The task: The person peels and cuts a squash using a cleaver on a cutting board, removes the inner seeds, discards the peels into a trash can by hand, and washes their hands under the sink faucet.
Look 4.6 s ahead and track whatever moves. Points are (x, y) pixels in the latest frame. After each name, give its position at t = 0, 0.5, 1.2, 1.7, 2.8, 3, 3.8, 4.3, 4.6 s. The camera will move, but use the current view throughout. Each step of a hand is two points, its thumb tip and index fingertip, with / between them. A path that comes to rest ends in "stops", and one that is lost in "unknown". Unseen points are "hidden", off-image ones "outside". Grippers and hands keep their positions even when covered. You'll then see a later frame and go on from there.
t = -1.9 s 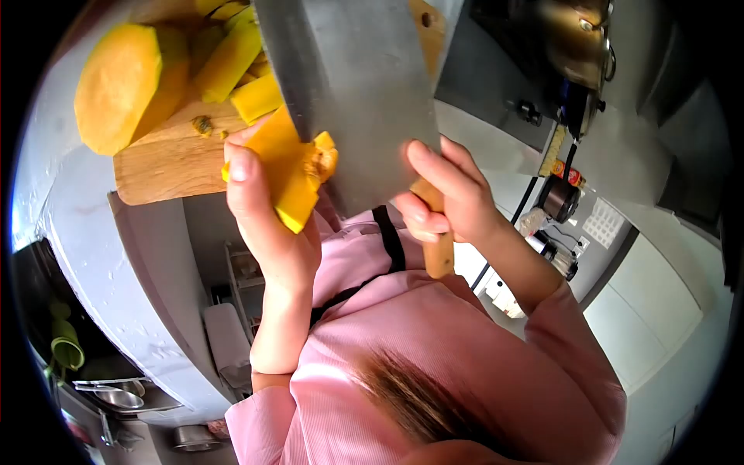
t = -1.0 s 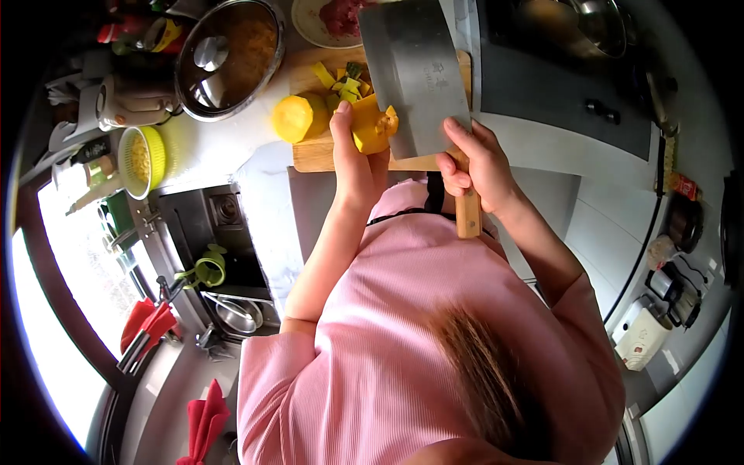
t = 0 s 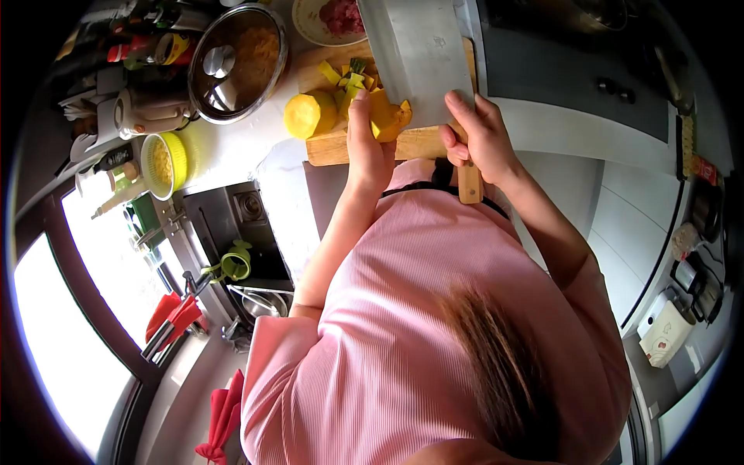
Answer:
cleaver with wooden handle: (421, 60) (431, 61) (454, 41) (450, 39) (442, 44) (436, 44) (435, 46) (437, 53) (433, 58)
peeled squash chunk: (386, 115) (401, 121) (395, 106) (359, 106) (349, 105) (351, 105) (365, 106) stops
left hand: (356, 92)/(381, 86) (364, 92)/(382, 88) (357, 94)/(385, 83) (391, 112)/(375, 82) (394, 113)/(368, 87) (391, 109)/(367, 85) (401, 109)/(387, 87) stops
right hand: (450, 94)/(454, 114) (454, 91)/(462, 113) (477, 70)/(478, 100) (474, 77)/(468, 100) (460, 77)/(458, 96) (453, 75)/(451, 94) (452, 79)/(453, 97) (449, 82)/(455, 101) (448, 84)/(449, 98)

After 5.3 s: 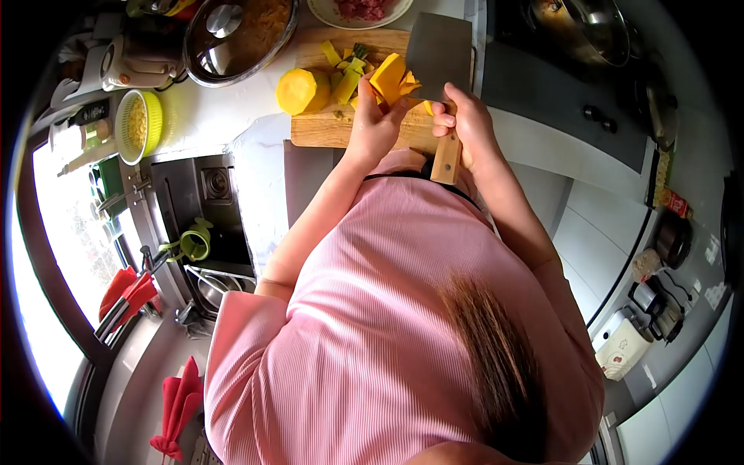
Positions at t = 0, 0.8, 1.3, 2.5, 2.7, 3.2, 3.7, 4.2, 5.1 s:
cleaver with wooden handle: (439, 60) (435, 66) (433, 69) (477, 65) (480, 64) (497, 61) (477, 49) (462, 44) (465, 41)
peeled squash chunk: (392, 79) (389, 76) (399, 86) (367, 69) (346, 75) stops
peeled squash chunk: (428, 107) (428, 107) (428, 107) (428, 107) (428, 107) (452, 88) (412, 79) (385, 75) (398, 76)
left hand: (406, 100)/(390, 77) (404, 97)/(386, 72) (403, 98)/(400, 79) (358, 74)/(357, 60) (384, 80)/(395, 57) (433, 96)/(440, 68) (423, 108)/(417, 80) (416, 105)/(410, 82) (419, 102)/(414, 82)
right hand: (449, 85)/(443, 96) (443, 88)/(440, 100) (451, 86)/(453, 95) (489, 93)/(487, 106) (490, 94)/(487, 107) (503, 99)/(502, 116) (494, 87)/(490, 107) (481, 78)/(477, 96) (474, 79)/(473, 99)

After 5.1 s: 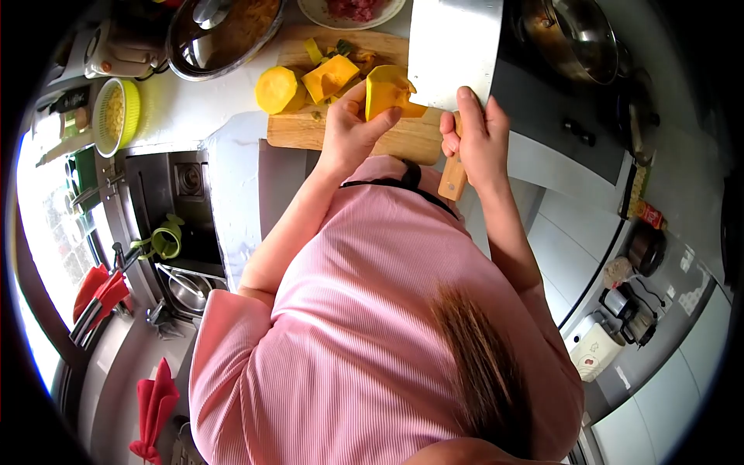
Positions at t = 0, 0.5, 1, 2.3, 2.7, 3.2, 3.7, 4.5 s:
cleaver with wooden handle: (455, 52) (459, 65) (442, 68) (444, 59) (445, 61) (459, 52) (445, 51) (411, 51)
peeled squash chunk: (393, 92) (382, 97) (373, 98) (384, 99) (386, 93) (365, 99) (370, 79) (358, 93)
left hand: (402, 110)/(398, 89) (393, 117)/(388, 94) (386, 119)/(382, 99) (392, 113)/(390, 98) (389, 108)/(390, 93) (353, 97)/(364, 69) (356, 90)/(357, 65) (336, 81)/(352, 73)
right hand: (460, 91)/(456, 110) (463, 108)/(458, 128) (448, 112)/(443, 130) (444, 92)/(442, 109) (449, 91)/(444, 106) (460, 99)/(452, 113) (458, 108)/(452, 125) (429, 104)/(431, 122)

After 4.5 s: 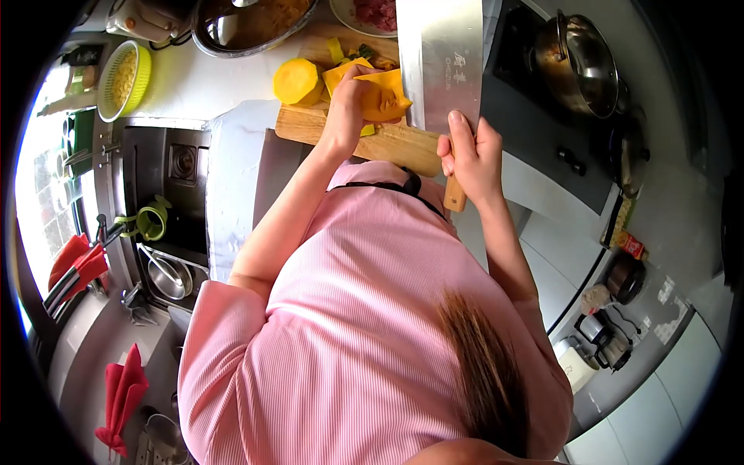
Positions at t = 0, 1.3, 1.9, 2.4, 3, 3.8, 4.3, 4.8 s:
cleaver with wooden handle: (442, 64) (457, 58) (441, 64) (442, 61) (467, 77) (451, 83) (457, 92) (456, 121)
peeled squash chunk: (382, 95) (394, 99) (391, 91) (391, 87) (420, 107) (417, 109) (404, 107) hidden
left hand: (364, 80)/(379, 76) (374, 82)/(388, 82) (375, 81)/(384, 77) (378, 82)/(388, 76) (412, 107)/(409, 88) (402, 110)/(405, 100) (393, 60)/(399, 48) (427, 91)/(430, 76)
right hand: (450, 115)/(448, 132) (462, 97)/(457, 116) (453, 100)/(452, 119) (454, 94)/(454, 111) (460, 114)/(465, 123) (432, 129)/(452, 111) (459, 156)/(473, 131) (480, 178)/(479, 151)

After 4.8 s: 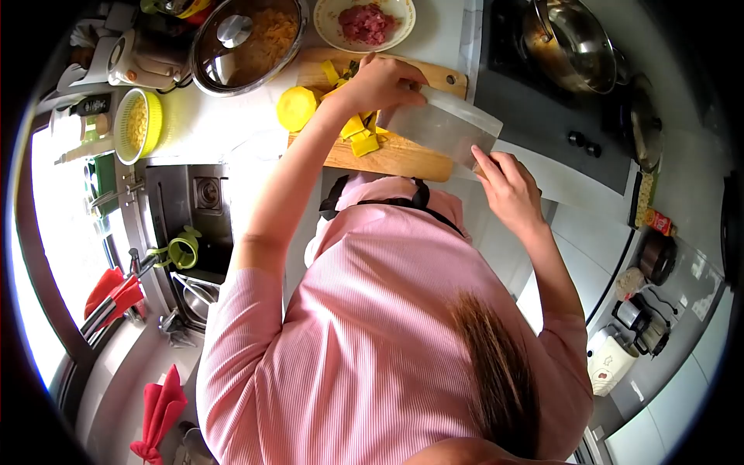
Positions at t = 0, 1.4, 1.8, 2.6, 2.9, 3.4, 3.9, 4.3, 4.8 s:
cleaver with wooden handle: (444, 126) (425, 77) stops
peeled squash chunk: (345, 99) (345, 99) (345, 99) (417, 147) stops
peeled squash chunk: hidden (417, 121) (407, 110) stops
round peeled squash section: (298, 109) (298, 109) (298, 109) (298, 109) (298, 109) (323, 109) (428, 59) (419, 65) (423, 68)
bunch of squash peels and pulp: (339, 73) (339, 73) (339, 73) (339, 73) (339, 73) (339, 73) (339, 73) (356, 95) (340, 101)
left hand: (419, 99)/(420, 83) (407, 139)/(425, 101) (340, 118)/(323, 83) (404, 168)/(405, 133) (333, 133)/(285, 104) (329, 135)/(298, 95) (419, 81)/(417, 37) (360, 64)/(361, 49) (343, 102)/(334, 68)
right hand: (485, 177)/(478, 150) (425, 136)/(427, 113) (409, 104)/(410, 81) (434, 152)/(417, 126) (388, 142)/(383, 99) (344, 127)/(325, 78) (430, 80)/(444, 42) (412, 75)/(423, 47) (355, 106)/(355, 70)

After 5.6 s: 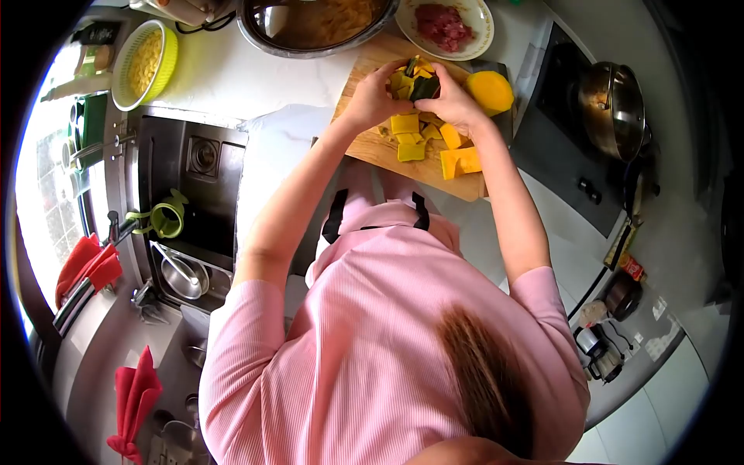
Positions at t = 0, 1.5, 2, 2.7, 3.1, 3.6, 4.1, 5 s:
bunch of squash peels and pulp: (414, 85) (287, 360) hidden hidden hidden hidden hidden hidden
bunch of squash peel scraps: (410, 136) (410, 136) (410, 136) (410, 134) (418, 95) (409, 99) (395, 94) (387, 96)
left hand: (408, 103)/(406, 61) (295, 353)/(281, 357) (289, 353)/(286, 350) (402, 172)/(390, 138) (430, 150)/(443, 123) (399, 140)/(408, 116) (388, 135)/(400, 125) (388, 123)/(373, 89)
right hand: (415, 104)/(425, 66) (296, 353)/(275, 354) (286, 345)/(283, 349) (432, 145)/(432, 130) (442, 86)/(441, 85) (431, 100)/(429, 99) (414, 108)/(413, 91) (392, 115)/(396, 89)

